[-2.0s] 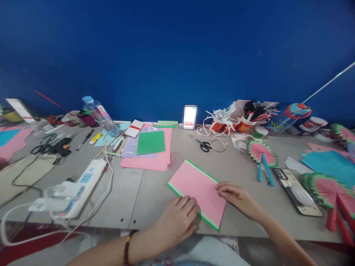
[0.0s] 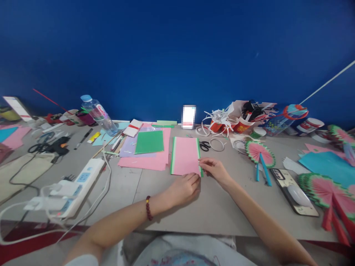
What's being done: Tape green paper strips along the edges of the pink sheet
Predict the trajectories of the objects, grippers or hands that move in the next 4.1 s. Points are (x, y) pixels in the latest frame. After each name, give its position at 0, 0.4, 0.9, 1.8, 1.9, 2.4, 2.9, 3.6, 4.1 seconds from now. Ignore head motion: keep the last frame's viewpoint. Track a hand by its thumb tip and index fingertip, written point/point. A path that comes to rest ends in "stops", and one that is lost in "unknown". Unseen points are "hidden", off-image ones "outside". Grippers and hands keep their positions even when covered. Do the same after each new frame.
right hand: (200, 164)/(200, 163) (199, 167)/(198, 166) (199, 167)/(199, 165) (198, 174)/(198, 169) stops

